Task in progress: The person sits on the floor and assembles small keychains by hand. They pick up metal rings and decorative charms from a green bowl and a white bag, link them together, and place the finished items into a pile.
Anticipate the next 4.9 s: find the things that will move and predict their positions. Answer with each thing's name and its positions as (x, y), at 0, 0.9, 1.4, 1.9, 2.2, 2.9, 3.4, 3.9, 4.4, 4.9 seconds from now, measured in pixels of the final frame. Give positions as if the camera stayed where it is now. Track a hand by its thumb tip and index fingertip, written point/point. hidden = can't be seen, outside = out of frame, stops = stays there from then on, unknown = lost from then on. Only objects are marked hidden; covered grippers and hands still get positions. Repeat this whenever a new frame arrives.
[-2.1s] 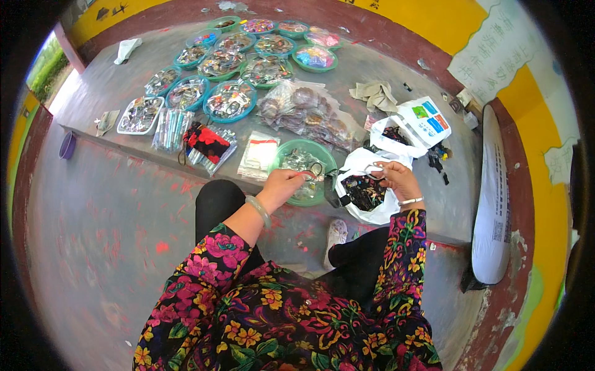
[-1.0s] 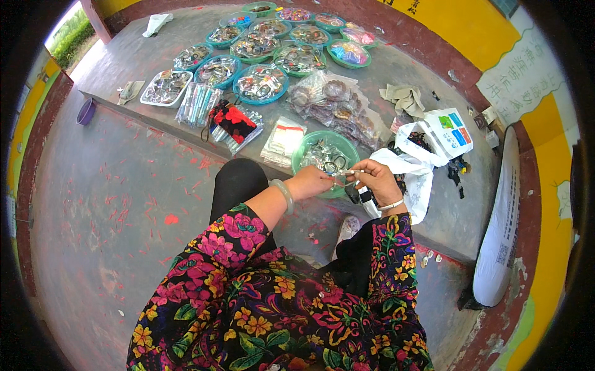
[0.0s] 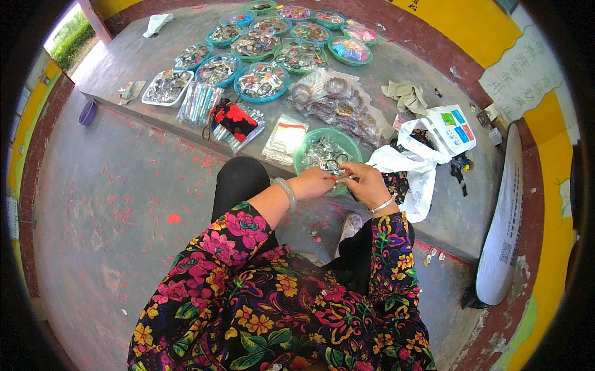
silver metal bangle: (342, 179) (340, 178) (338, 184) (339, 189) (334, 191) (334, 187) (334, 184) (333, 181) (333, 182) (335, 176)
thin red adhesive backing strip: hidden hidden hidden (337, 182) (337, 180) (338, 177) (337, 172) (336, 168) (337, 168) (336, 161)
left hand: (334, 182)/(330, 188) (334, 182)/(339, 182) (335, 176)/(341, 182) (337, 181)/(341, 189) (338, 180)/(342, 188) (337, 179)/(344, 182) (335, 174)/(343, 176) (334, 169)/(342, 170) (337, 172)/(344, 174) (333, 162)/(341, 163)
right hand: (347, 179)/(343, 167) (343, 179)/(340, 165) (354, 188)/(347, 170) (352, 186)/(349, 181) (345, 190)/(341, 183) (347, 178)/(346, 172) (346, 176)/(346, 170) (352, 175)/(344, 158) (348, 182)/(337, 161) (351, 175)/(346, 149)

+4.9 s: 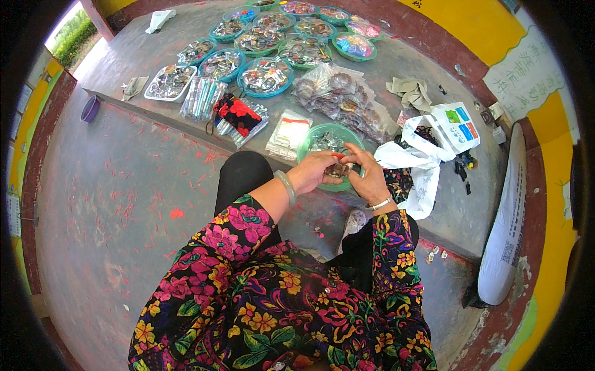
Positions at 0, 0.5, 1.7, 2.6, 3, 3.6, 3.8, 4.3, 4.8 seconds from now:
right hand: (353, 170)/(348, 144) (352, 174)/(344, 145) (353, 157)/(351, 157) (348, 158)/(347, 160) (348, 160)/(348, 161) (346, 161)/(345, 159) (344, 162)/(343, 160) (346, 160)/(346, 160) (348, 157)/(348, 155)

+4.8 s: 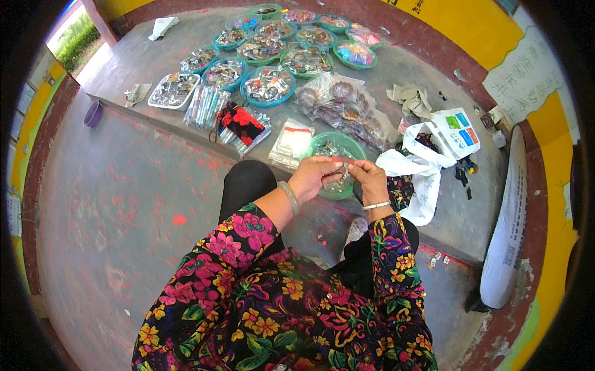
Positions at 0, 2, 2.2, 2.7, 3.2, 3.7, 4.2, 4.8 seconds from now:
thin red adhesive backing strip: (342, 160) hidden hidden hidden hidden hidden (360, 168) hidden
right hand: (350, 167)/(350, 165) (347, 169)/(348, 168) (346, 171)/(349, 171) (347, 171)/(350, 168) (346, 174)/(348, 169) (349, 171)/(350, 169) (371, 166)/(368, 166) (425, 277)/(425, 277)

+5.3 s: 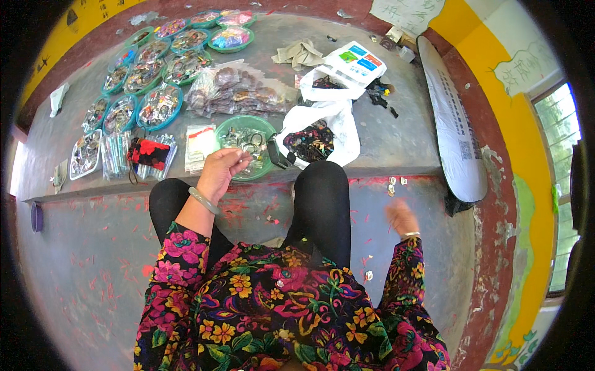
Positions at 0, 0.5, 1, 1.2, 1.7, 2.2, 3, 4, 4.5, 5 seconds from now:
silver metal bangle: (241, 163) (243, 163) (248, 161) (249, 163) (252, 166) (253, 170) (251, 171) (252, 162) (252, 160) (253, 164)
small clear plastic bag: (242, 162) (243, 162) (249, 161) (250, 162) (252, 167) (253, 172) (252, 172) (253, 161) (253, 159) (253, 164)
right hand: (393, 221)/(391, 218) (348, 167)/(344, 159) (254, 151)/(254, 149) (258, 150)/(257, 150) (259, 153)/(256, 147) (262, 155)/(256, 151) (263, 156)/(255, 152) (257, 149)/(258, 150) (260, 146)/(259, 147) (259, 154)/(258, 153)

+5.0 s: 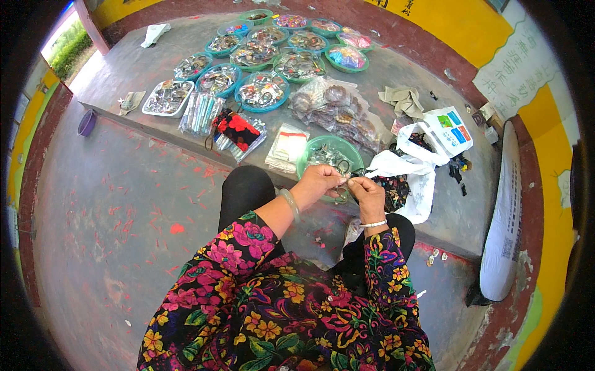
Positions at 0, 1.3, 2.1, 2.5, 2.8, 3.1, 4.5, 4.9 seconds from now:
left hand: (342, 177)/(343, 181) (342, 184)/(340, 186) (344, 197)/(346, 195) (344, 202)/(345, 201) (342, 196)/(343, 196) (343, 197)/(344, 196) (283, 165)/(287, 165) (273, 170)/(275, 171)
right hand: (350, 184)/(349, 182) (350, 184)/(348, 184) (362, 178)/(359, 177) (359, 181)/(355, 181) (358, 180)/(354, 182) (360, 182)/(356, 183) (486, 270)/(478, 258) (490, 301)/(474, 287)

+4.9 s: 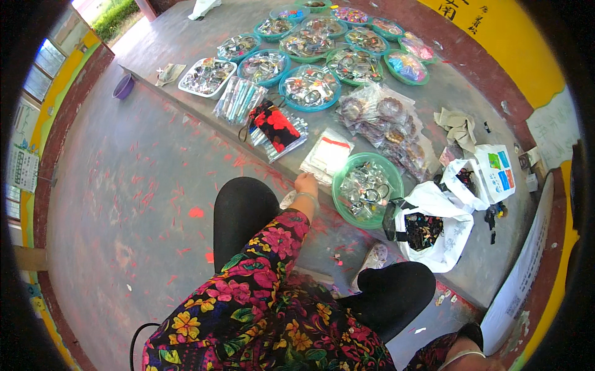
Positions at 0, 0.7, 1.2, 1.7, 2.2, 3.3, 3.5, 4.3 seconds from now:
small clear plastic bag: (330, 153) (332, 153) (357, 167) (357, 177) (358, 181) (385, 191) (400, 212) (376, 212)
left hand: (308, 174)/(310, 175) (334, 167)/(332, 158) (354, 169)/(355, 161) (351, 178)/(354, 173) (354, 184)/(355, 174) (370, 186)/(374, 184) (372, 212)/(376, 210) (375, 206)/(374, 207)

